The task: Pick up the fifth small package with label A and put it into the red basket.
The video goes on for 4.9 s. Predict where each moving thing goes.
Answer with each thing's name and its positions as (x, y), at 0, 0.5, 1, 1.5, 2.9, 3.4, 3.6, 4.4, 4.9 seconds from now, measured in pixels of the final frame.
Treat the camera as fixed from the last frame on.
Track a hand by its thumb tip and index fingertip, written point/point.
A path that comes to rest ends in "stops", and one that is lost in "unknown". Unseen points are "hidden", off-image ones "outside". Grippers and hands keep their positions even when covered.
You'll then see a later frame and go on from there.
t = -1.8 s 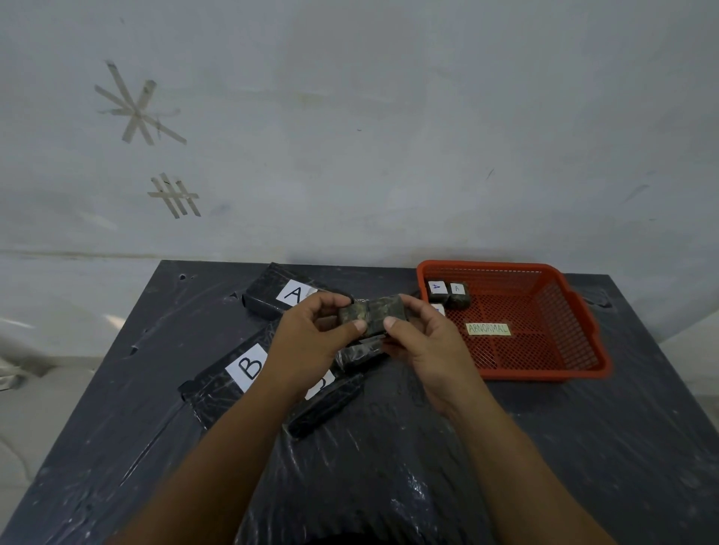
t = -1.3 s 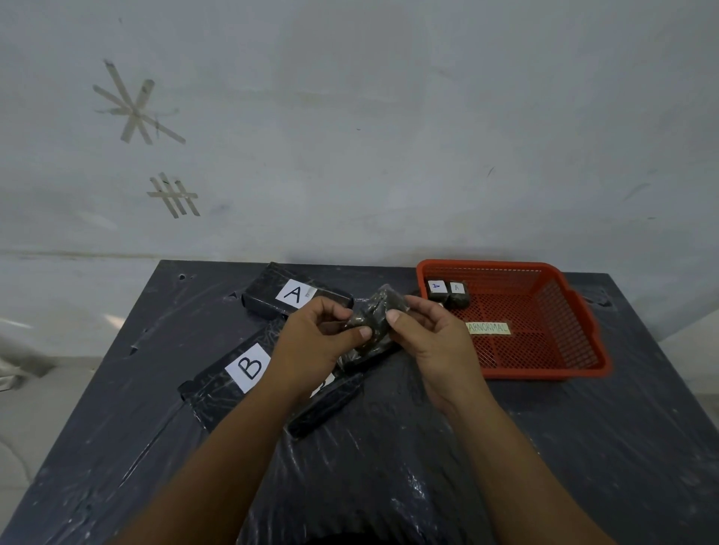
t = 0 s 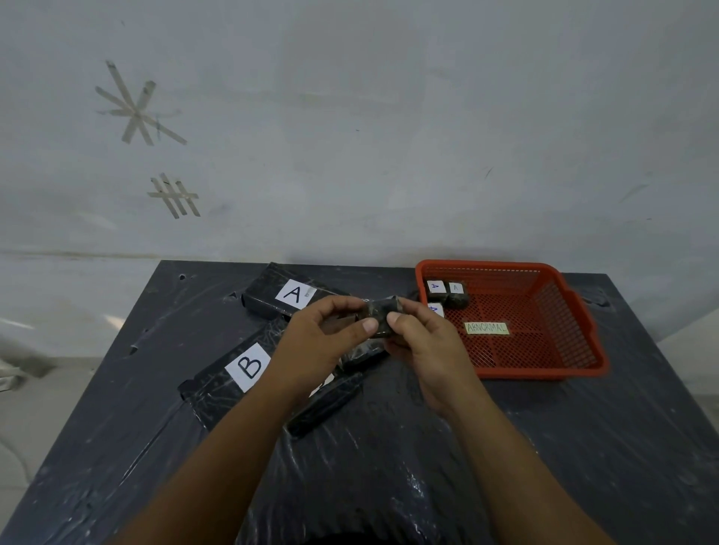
small black package with label A: (381, 316) (370, 319) (373, 319) (369, 323) (375, 324) (383, 331) (410, 331) (462, 313) (461, 311)
left hand: (372, 326)/(367, 307) (354, 311)/(365, 313) (363, 345)/(357, 294) (356, 312)/(364, 309) (354, 312)/(352, 307) (366, 315)/(357, 315) (386, 314)/(383, 315) (381, 363)/(378, 342) (380, 364)/(378, 340)
right hand: (389, 317)/(383, 303) (378, 340)/(378, 303) (378, 326)/(383, 298) (375, 338)/(379, 297) (365, 346)/(379, 317) (375, 353)/(388, 327) (402, 350)/(412, 323) (453, 322)/(465, 316) (457, 311)/(463, 308)

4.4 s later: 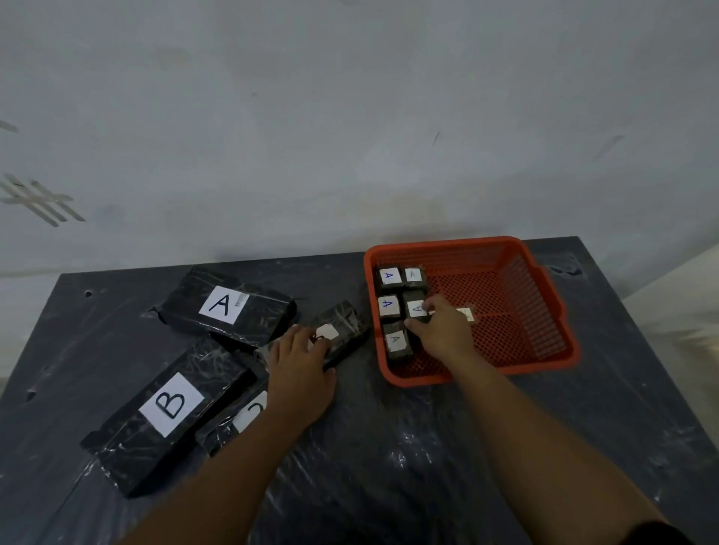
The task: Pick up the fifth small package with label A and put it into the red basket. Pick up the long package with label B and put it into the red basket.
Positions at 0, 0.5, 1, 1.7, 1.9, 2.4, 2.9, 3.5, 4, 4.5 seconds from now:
small black package with label A: (417, 309) (415, 308) (411, 323) stops
long plastic-wrapped package with label B: (326, 336) (326, 336) (330, 329) (310, 298) (322, 306) (317, 296) (324, 307) (318, 340) (314, 347) (301, 346)
left hand: (328, 377)/(324, 352) (325, 381)/(322, 352) (302, 389)/(258, 335) (237, 401)/(205, 338) (236, 407)/(202, 333) (223, 372)/(208, 338) (227, 377)/(197, 328) (253, 403)/(211, 320) (239, 371)/(233, 333) (236, 378)/(236, 358)
right hand: (408, 320)/(421, 310) (411, 308)/(418, 302) (341, 359)/(346, 340) (330, 328)/(360, 300) (333, 325)/(356, 300) (325, 328)/(344, 308) (340, 332)/(358, 300) (273, 378)/(275, 322) (293, 368)/(288, 339) (290, 366)/(306, 311)

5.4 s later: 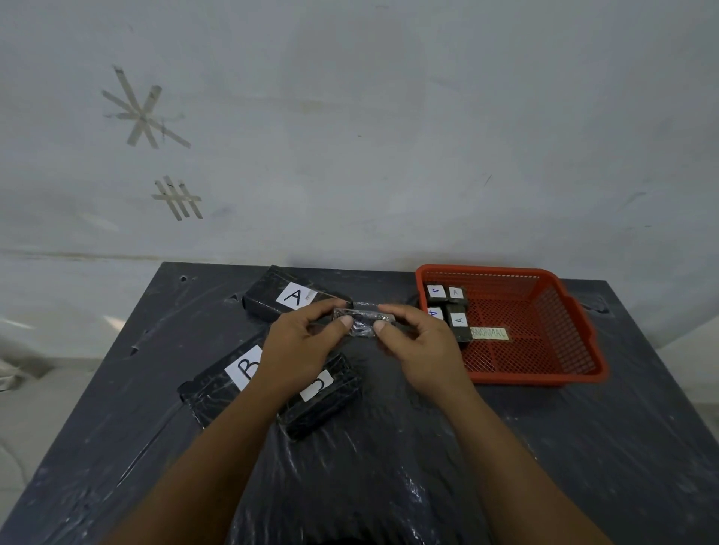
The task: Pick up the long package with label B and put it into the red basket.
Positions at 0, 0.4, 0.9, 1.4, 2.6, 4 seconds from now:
long plastic-wrapped package with label B: (363, 321) (359, 303) (348, 302) (373, 331) (372, 317) (358, 309)
left hand: (345, 316)/(349, 301) (341, 305)/(339, 290) (335, 318)/(340, 312) (349, 357)/(355, 330) (354, 317)/(357, 299) (345, 324)/(337, 306)
right hand: (377, 322)/(375, 305) (375, 333)/(376, 311) (373, 341)/(376, 303) (390, 316)/(391, 301) (386, 314)/(387, 295) (372, 346)/(388, 302)

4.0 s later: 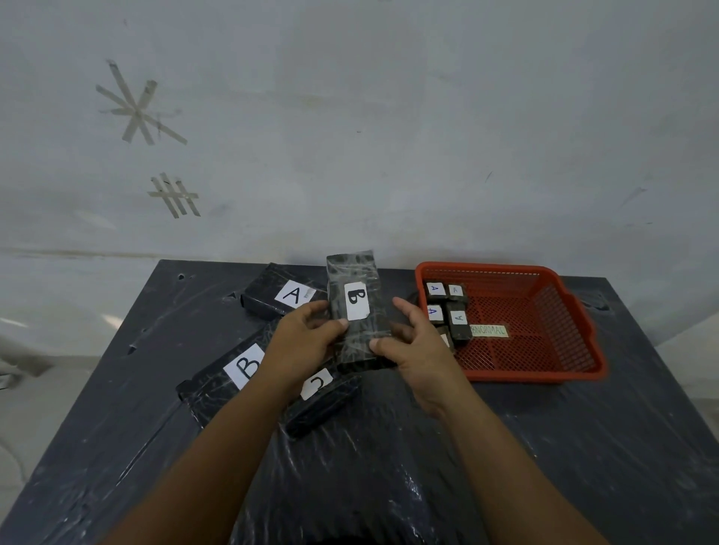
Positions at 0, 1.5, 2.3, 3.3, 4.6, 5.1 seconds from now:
long plastic-wrapped package with label B: (357, 308) (370, 334) (368, 322) (357, 325) stops
left hand: (344, 323)/(337, 305) (340, 345)/(336, 317) (334, 321)/(329, 313) (310, 323)/(294, 305) (316, 311)/(303, 300) (310, 312)/(303, 297)
right hand: (371, 345)/(388, 300) (404, 298)/(415, 302) (402, 311)/(407, 302) (394, 318)/(413, 292) (408, 318)/(415, 306) (403, 318)/(408, 299)

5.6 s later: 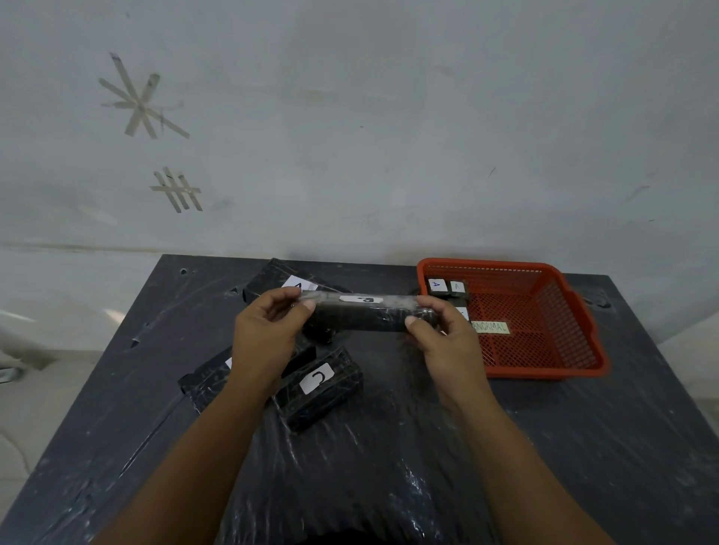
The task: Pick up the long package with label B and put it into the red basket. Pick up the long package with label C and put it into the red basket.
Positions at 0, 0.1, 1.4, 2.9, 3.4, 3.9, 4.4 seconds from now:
long plastic-wrapped package with label B: (363, 311) (362, 309) (371, 314) (347, 246) (354, 248) (354, 247) (356, 259)
left hand: (310, 303)/(305, 292) (304, 293)/(301, 288) (321, 311)/(316, 296) (307, 315)/(303, 295) (313, 322)/(304, 297) (309, 327)/(302, 306) (285, 386)/(279, 371)
right hand: (407, 318)/(412, 298) (405, 323)/(413, 300) (380, 326)/(393, 292) (349, 286)/(356, 251) (360, 286)/(358, 261) (364, 282)/(365, 263) (347, 358)/(358, 352)

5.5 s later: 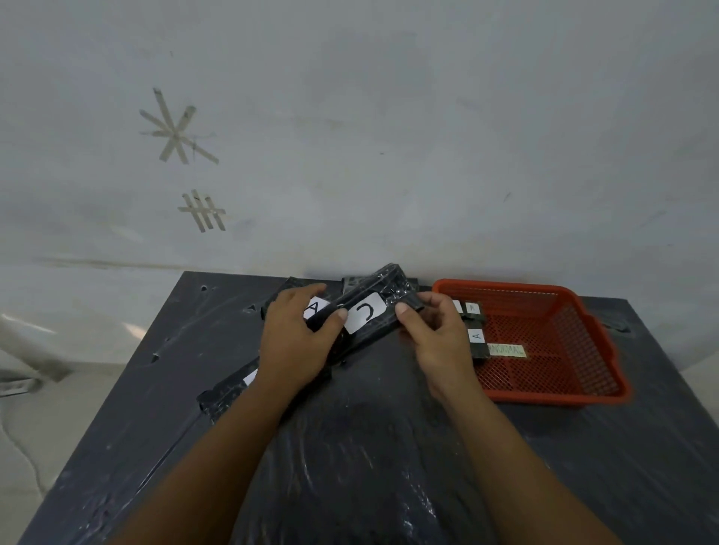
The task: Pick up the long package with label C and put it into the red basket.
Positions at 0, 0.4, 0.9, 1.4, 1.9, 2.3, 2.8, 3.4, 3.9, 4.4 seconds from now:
long black package with label C: (363, 315) (361, 307) (376, 294) (372, 303) (374, 310) (374, 310) (371, 310) (365, 309) (377, 323) (371, 326)
left hand: (340, 311)/(325, 287) (347, 296)/(346, 295) (338, 286)/(309, 264) (327, 307)/(317, 284) (334, 289)/(323, 288) (345, 298)/(328, 289) (330, 296)/(321, 283) (339, 311)/(313, 294) (348, 319)/(325, 294) (333, 325)/(318, 299)
right hand: (395, 304)/(407, 296) (396, 298)/(407, 288) (415, 300)/(430, 301) (404, 305)/(420, 288) (407, 301)/(419, 289) (408, 307)/(426, 285) (399, 320)/(428, 287) (389, 334)/(412, 279) (411, 327)/(414, 309) (403, 326)/(408, 305)

